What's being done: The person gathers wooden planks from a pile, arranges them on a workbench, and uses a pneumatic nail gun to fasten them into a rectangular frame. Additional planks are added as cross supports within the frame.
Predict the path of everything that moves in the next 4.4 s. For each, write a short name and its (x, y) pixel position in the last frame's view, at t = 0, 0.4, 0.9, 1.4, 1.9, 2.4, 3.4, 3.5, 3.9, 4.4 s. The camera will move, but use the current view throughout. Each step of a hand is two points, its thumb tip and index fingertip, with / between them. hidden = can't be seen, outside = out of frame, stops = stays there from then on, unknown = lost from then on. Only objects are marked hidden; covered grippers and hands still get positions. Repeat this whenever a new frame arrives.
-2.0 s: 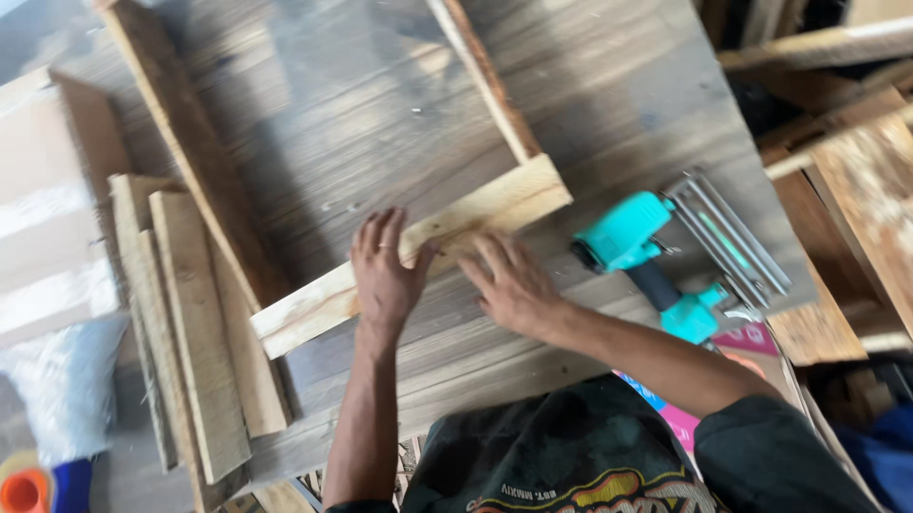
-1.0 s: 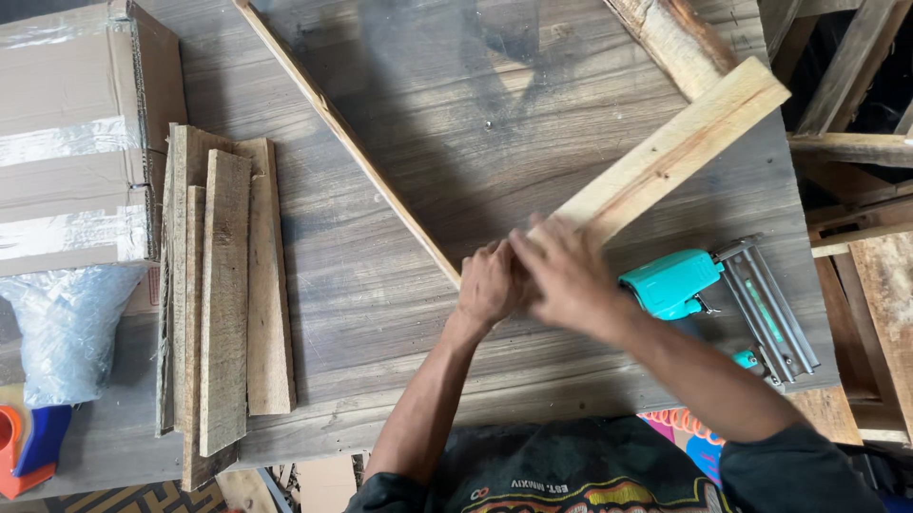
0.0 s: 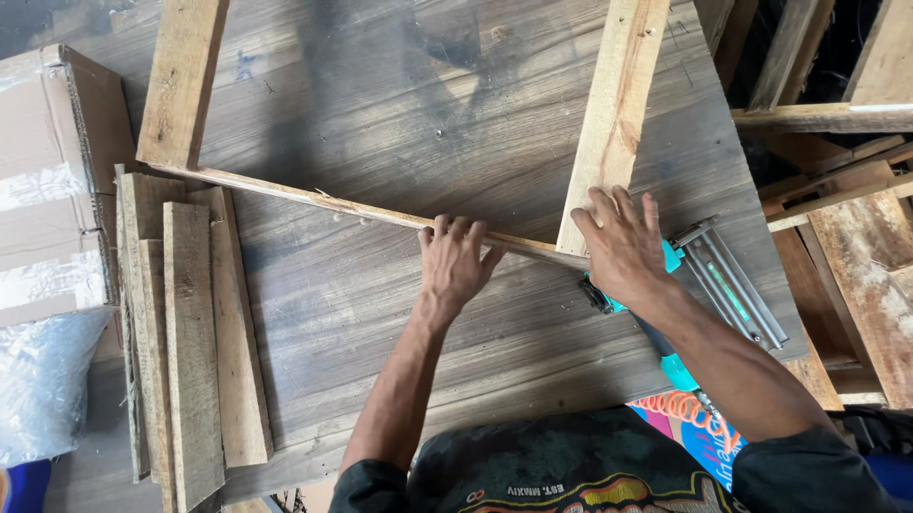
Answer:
rectangular wooden frame: (407, 86) (408, 81) (437, 69) (466, 19) (484, 78) (435, 137) stops
pale yellow wooden plank: (193, 353) (193, 353) (193, 353) (193, 353) (193, 353) (193, 353) (171, 356) (172, 353) (202, 351) (61, 365)
weathered gray-brown wooden plank: (157, 378) (157, 378) (157, 378) (157, 378) (157, 378) (157, 378) (148, 394) (152, 391) (180, 382) outside
left hand: (502, 249)/(482, 234) (447, 227)/(419, 208) (499, 203)/(469, 185) (475, 163)/(447, 148) (502, 211)/(483, 205) (459, 284)/(440, 283) (217, 402)/(162, 399) (220, 404)/(172, 398) (231, 405)/(201, 397) (125, 412)/(132, 393)
right hand: (599, 259)/(578, 216) (536, 238)/(526, 212) (531, 217)/(520, 177) (584, 157)/(569, 136) (600, 194)/(608, 169) (550, 261)/(558, 239) (274, 387)/(276, 383) (251, 402)/(252, 387) (214, 413)/(231, 374) (154, 423)/(182, 364)

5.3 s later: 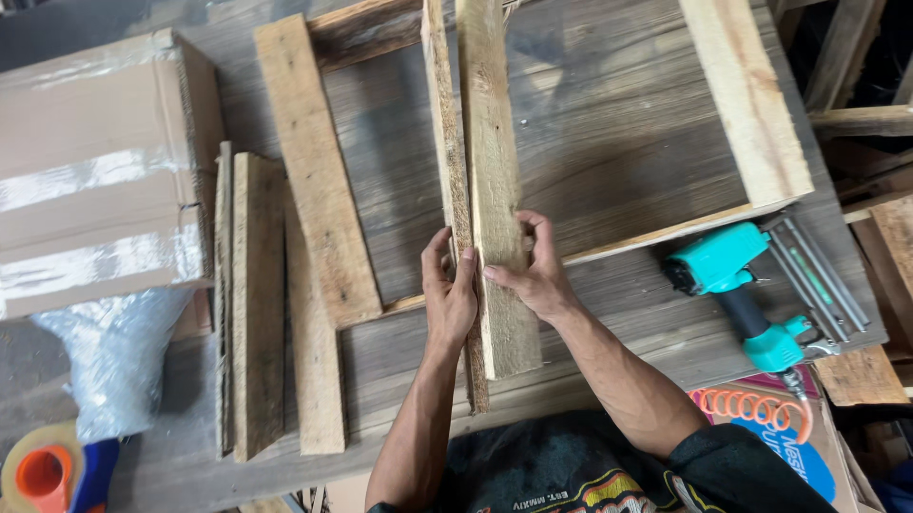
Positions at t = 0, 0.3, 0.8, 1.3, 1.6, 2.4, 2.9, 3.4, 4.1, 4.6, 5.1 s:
rectangular wooden frame: (531, 128) (531, 128) (531, 128) (531, 128) (531, 128) (511, 124) (484, 113) (494, 117) stops
pale yellow wooden plank: (495, 185) (561, 127) (559, 126) (553, 113) (574, 95) (596, 83) (562, 94) (559, 98) (560, 99) (558, 114) (558, 114)
weathered gray-brown wooden plank: (452, 192) (461, 140) (452, 119) (480, 107) (480, 107) (480, 107) (480, 107) (480, 107) (480, 107) (480, 107) (408, 149)
left hand: (470, 251)/(451, 229) (484, 184)/(442, 173) (475, 158)/(445, 141) (548, 160)/(516, 141) (636, 156)/(579, 128) (612, 263)/(594, 247) (575, 258)/(555, 246) (592, 251)/(551, 191) (590, 250)/(551, 192) (555, 268)/(526, 203) (439, 295)/(407, 234)
right hand: (485, 273)/(518, 219) (552, 215)/(589, 161) (567, 193)/(596, 144) (568, 183)/(595, 136) (602, 197)/(613, 137) (620, 240)/(644, 158) (606, 234)/(600, 186) (594, 244)/(597, 196) (594, 242)/(597, 193) (575, 250)/(598, 201) (467, 288)/(457, 239)

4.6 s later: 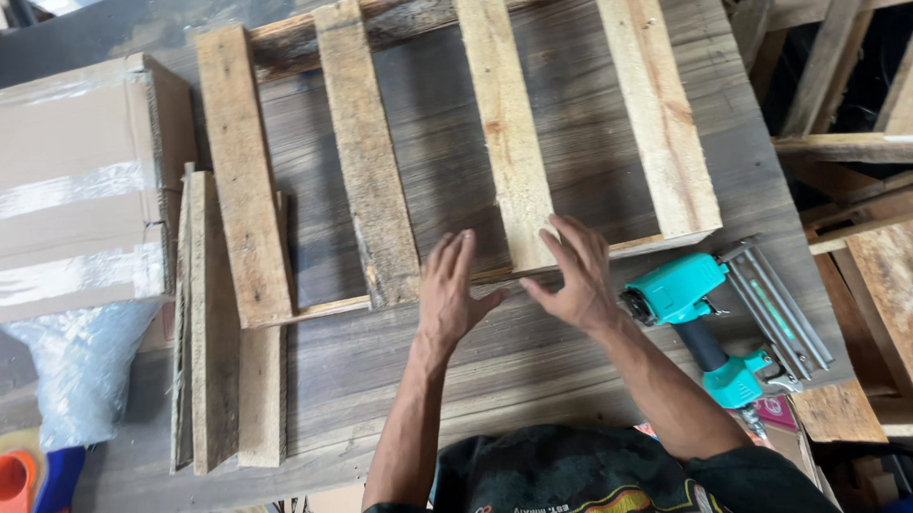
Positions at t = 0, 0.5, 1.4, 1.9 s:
weathered gray-brown wooden plank: (368, 154) (343, 180) (334, 173) (337, 175)
left hand: (504, 295)/(472, 232) (394, 317)/(363, 256) (399, 312)/(369, 249) (399, 312)/(368, 247)
right hand: (519, 279)/(539, 232) (419, 312)/(409, 263) (423, 300)/(419, 261) (422, 300)/(418, 263)

